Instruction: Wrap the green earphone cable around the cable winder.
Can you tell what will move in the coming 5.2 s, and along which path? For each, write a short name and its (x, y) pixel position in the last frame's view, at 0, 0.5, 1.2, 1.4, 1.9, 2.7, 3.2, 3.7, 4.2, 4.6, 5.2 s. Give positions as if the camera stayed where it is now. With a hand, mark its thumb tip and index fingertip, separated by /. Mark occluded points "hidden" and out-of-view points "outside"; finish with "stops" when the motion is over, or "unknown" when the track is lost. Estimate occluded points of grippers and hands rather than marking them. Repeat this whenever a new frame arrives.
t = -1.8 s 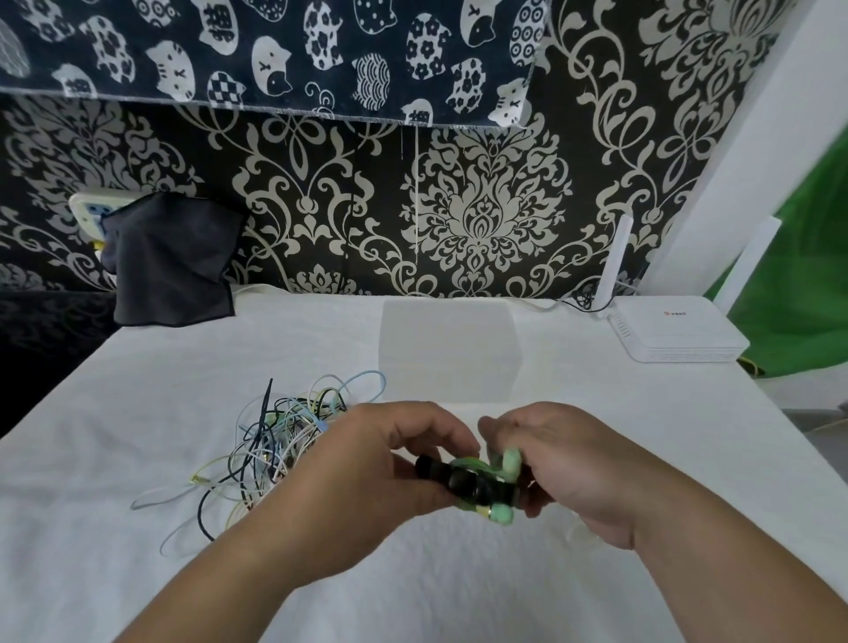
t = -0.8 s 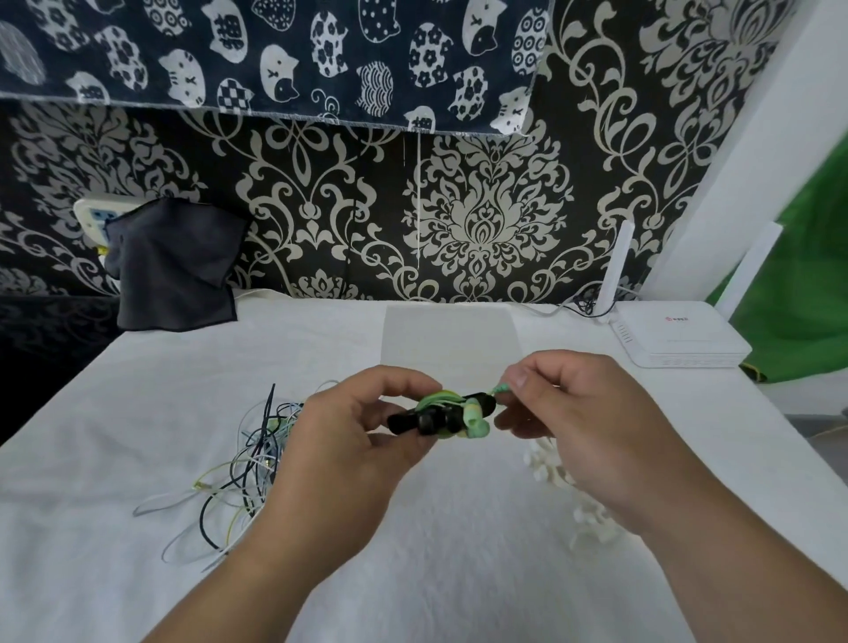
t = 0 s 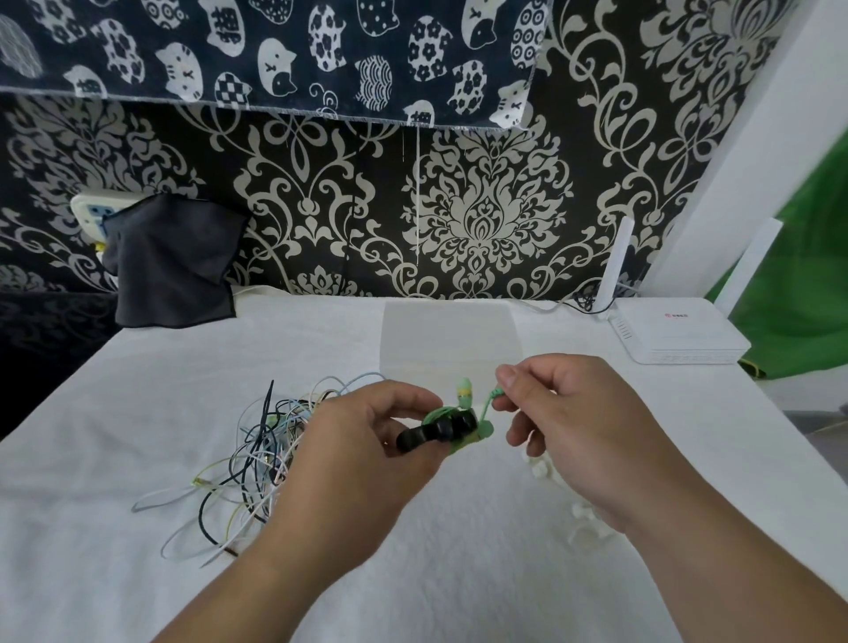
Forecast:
green earphones on black winder: (450, 424) (462, 437) (448, 433) (446, 437) (458, 468) (424, 404) (422, 417) (431, 414) (435, 407) (434, 424) (443, 442)
left hand: (453, 438)/(452, 408) (446, 455)/(460, 417) (458, 442)/(456, 438) (485, 465)/(459, 452) (494, 478)/(457, 424) (431, 442)/(440, 392) (446, 428)/(456, 399) (416, 397)/(447, 393) (414, 401)/(425, 397) (417, 420)/(416, 425) (428, 433)/(448, 422)
right hand: (505, 365)/(497, 409) (485, 366)/(489, 402) (484, 367)/(484, 407) (476, 372)/(475, 412) (454, 390)/(470, 440) (444, 419)/(443, 428) (448, 406)/(423, 399) (432, 409)/(442, 367) (445, 422)/(440, 368) (447, 439)/(427, 389) (448, 434)/(428, 419)

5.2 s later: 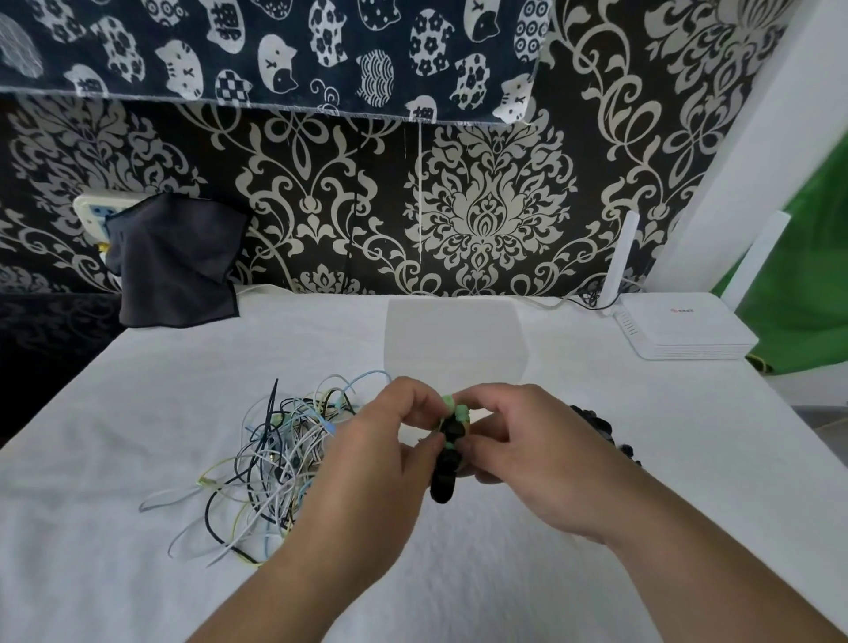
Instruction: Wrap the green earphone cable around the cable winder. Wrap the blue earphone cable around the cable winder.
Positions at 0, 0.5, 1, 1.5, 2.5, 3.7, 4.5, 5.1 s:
green earphones on black winder: (449, 440) (442, 443) (493, 405) (463, 423) (473, 405) (407, 357) stops
translucent lidded plastic box: (454, 345) (454, 345) (454, 345) (479, 340) (456, 324) (447, 322) stops
tangled bunch of earphones: (278, 461) (278, 461) (278, 461) (278, 461) (278, 461) (278, 461) (307, 511) (317, 495)
blue earphones: (331, 424) (331, 424) (331, 424) (331, 424) (331, 424) (331, 424) (331, 424) (442, 392)
left hand: (433, 431)/(454, 420) (426, 427)/(430, 406) (441, 350)/(432, 320) (442, 369)/(431, 332) (361, 265)/(383, 225) (381, 317)/(378, 338) (357, 392)/(372, 396) (344, 440)/(355, 425)
right hand: (454, 432)/(433, 417) (451, 423)/(437, 388) (480, 436)/(488, 437) (469, 429)/(462, 417) (483, 413)/(483, 418) (408, 350)/(416, 352) (430, 434)/(416, 403) (506, 329)/(478, 295)

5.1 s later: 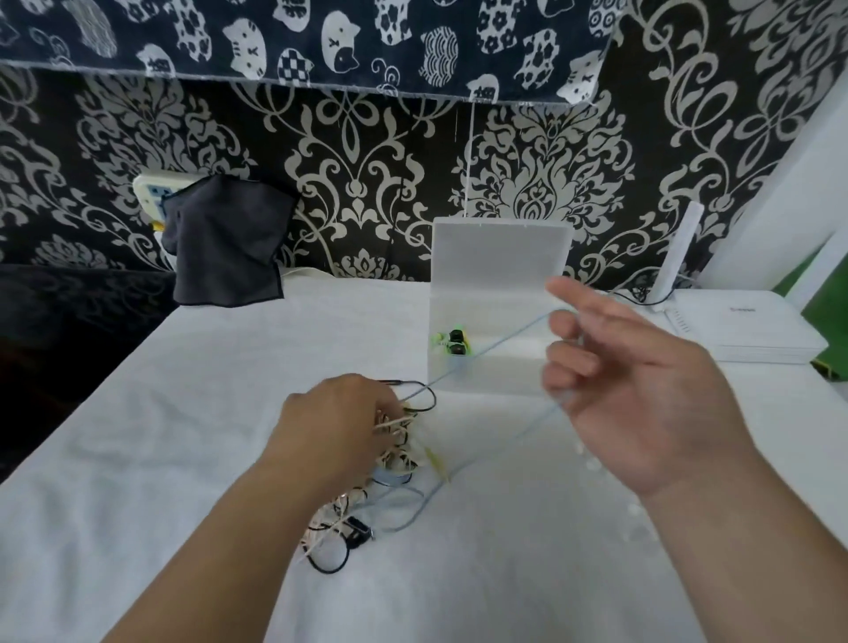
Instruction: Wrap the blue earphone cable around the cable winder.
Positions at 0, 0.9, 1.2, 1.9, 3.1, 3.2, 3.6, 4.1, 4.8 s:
tangled bunch of earphones: (371, 477) (394, 485) (371, 454) (343, 445) (394, 456) (395, 456) (399, 454) (413, 463) (385, 453)
blue earphones: (510, 384) (573, 350) (558, 322) (559, 299) (546, 372) (550, 372) (535, 422) (498, 487) (476, 439)
left hand: (392, 426)/(403, 412) (434, 407)/(427, 420) (385, 337)/(391, 361) (312, 276)/(302, 292) (420, 386)/(420, 399) (410, 391)/(424, 397) (408, 415)/(423, 380) (413, 437)/(440, 390) (349, 413)/(363, 409)
right hand: (577, 322)/(542, 286) (679, 275)/(653, 280) (651, 314)/(649, 309) (731, 285)/(745, 311) (650, 271)/(617, 309) (671, 263)/(644, 299) (603, 337)/(637, 375) (451, 408)/(433, 392) (498, 371)/(501, 398)

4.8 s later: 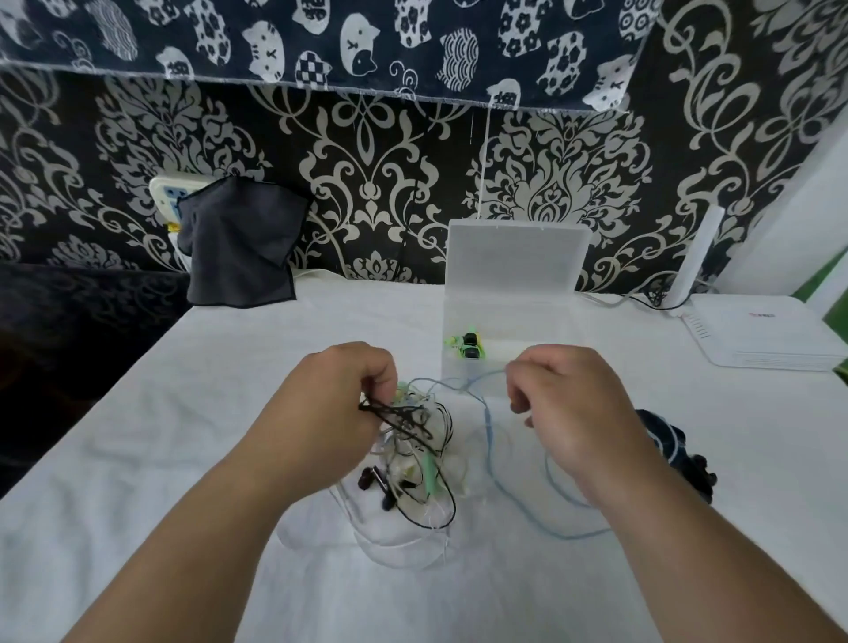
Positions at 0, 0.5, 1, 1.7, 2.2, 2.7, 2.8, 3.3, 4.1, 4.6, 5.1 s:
tangled bunch of earphones: (401, 457) (411, 467) (411, 467) (419, 464) (452, 499) (447, 472) (446, 472) (434, 449) (446, 464) (436, 475) (442, 485)
blue earphones: (493, 444) (549, 496) (669, 463) (659, 405) (505, 398) (549, 462) (560, 456) (568, 436) (564, 456) (558, 432) (555, 439)
left hand: (364, 416)/(380, 412) (402, 416)/(430, 359) (482, 411)/(495, 367) (429, 362)/(436, 387) (468, 367)/(465, 396) (453, 407)/(450, 401) (450, 417)/(450, 408) (445, 396)/(430, 370) (430, 394)/(475, 353) (450, 384)/(451, 383) (491, 411)/(473, 405)
right hand: (516, 376)/(519, 402) (553, 471)/(614, 487) (506, 444)/(521, 459) (729, 305)/(750, 313) (449, 439)/(464, 430) (529, 325)/(527, 370) (557, 316)/(554, 363) (598, 341)/(617, 353) (532, 365)/(510, 390) (560, 341)/(527, 343) (553, 348)/(502, 362)

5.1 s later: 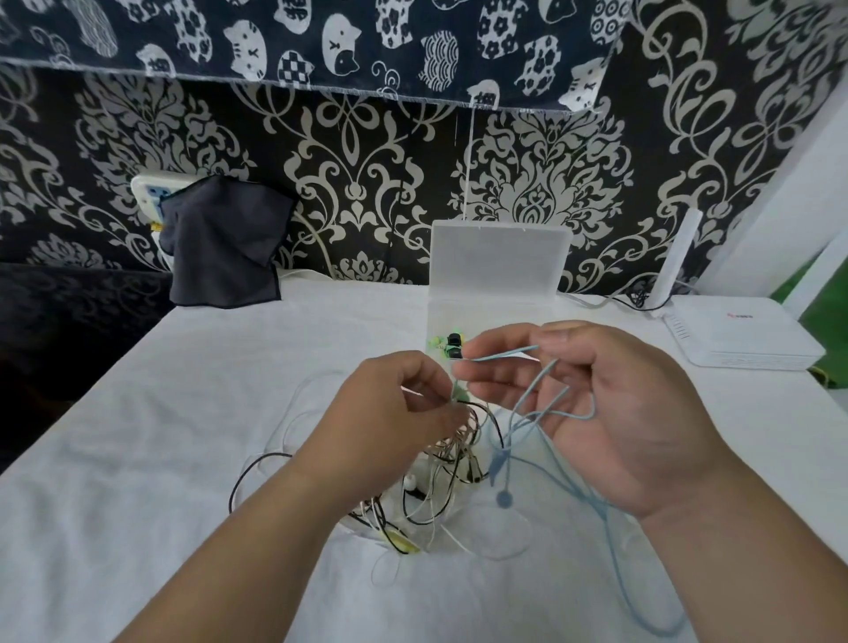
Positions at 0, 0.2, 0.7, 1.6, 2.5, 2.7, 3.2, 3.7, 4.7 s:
tangled bunch of earphones: (417, 484) (413, 474) (408, 456) (414, 464) (400, 464) (401, 465) (380, 478) (326, 448) (326, 448)
blue earphones: (527, 437) (530, 430) (523, 456) (537, 464) (569, 473) (564, 460) (563, 474) (599, 501) (643, 440)
left hand: (469, 410)/(451, 405) (452, 408)/(446, 399) (404, 369)/(411, 376) (412, 404)/(438, 367) (409, 360)/(425, 379) (432, 374)/(431, 380) (374, 319)/(368, 391) (462, 402)/(473, 318) (459, 340)/(443, 344)
right hand: (526, 348)/(476, 361) (548, 331)/(525, 343) (522, 360)/(559, 391) (513, 376)/(552, 385) (586, 283)/(607, 362) (594, 281)/(599, 341) (552, 321)/(544, 357) (536, 406)/(525, 438) (826, 356)/(795, 390)

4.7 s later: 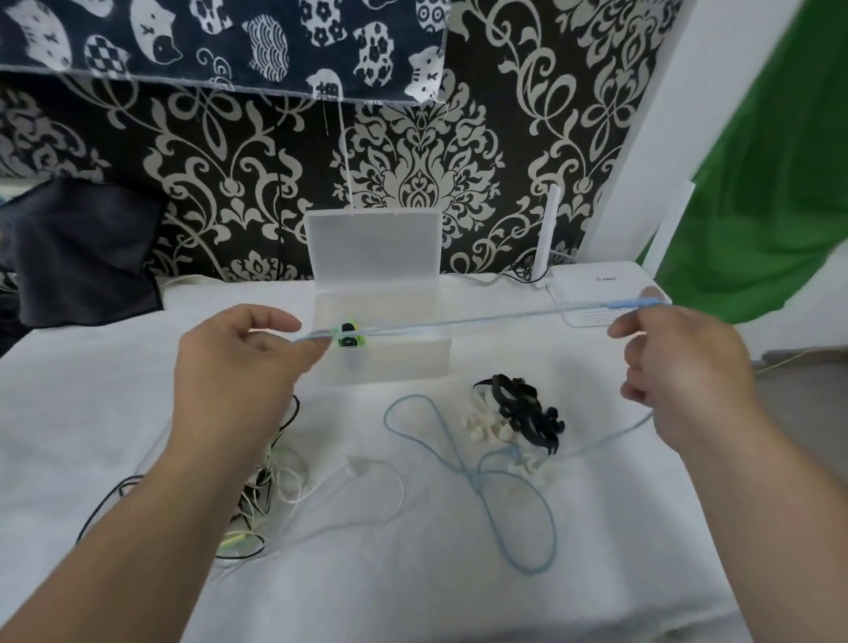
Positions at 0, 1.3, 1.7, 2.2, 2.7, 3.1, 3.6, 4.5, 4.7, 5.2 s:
blue earphones: (497, 398) (485, 456) (466, 442) (450, 460) (433, 454) (443, 455) (470, 437) (447, 465) stops
black cable winder: (514, 398) (512, 397) (466, 340) (373, 415) (368, 403) (383, 417) (337, 405) (344, 386) (359, 395) (363, 382)
left hand: (320, 327)/(303, 332) (416, 448)/(419, 446) (371, 368)/(377, 368) (376, 378)/(385, 373) (353, 369)/(371, 383) (385, 422)/(392, 395) (336, 411)/(350, 391) (347, 387)/(359, 358) (372, 404)/(370, 367) (362, 408)/(368, 358)
right hand: (640, 303)/(616, 335) (551, 397)/(557, 398) (502, 325)/(489, 328) (401, 372)/(393, 366) (385, 341)/(391, 360) (459, 269)/(448, 287) (644, 247)/(630, 244) (375, 369)/(393, 394) (397, 342)/(403, 362) (388, 342)/(391, 365)

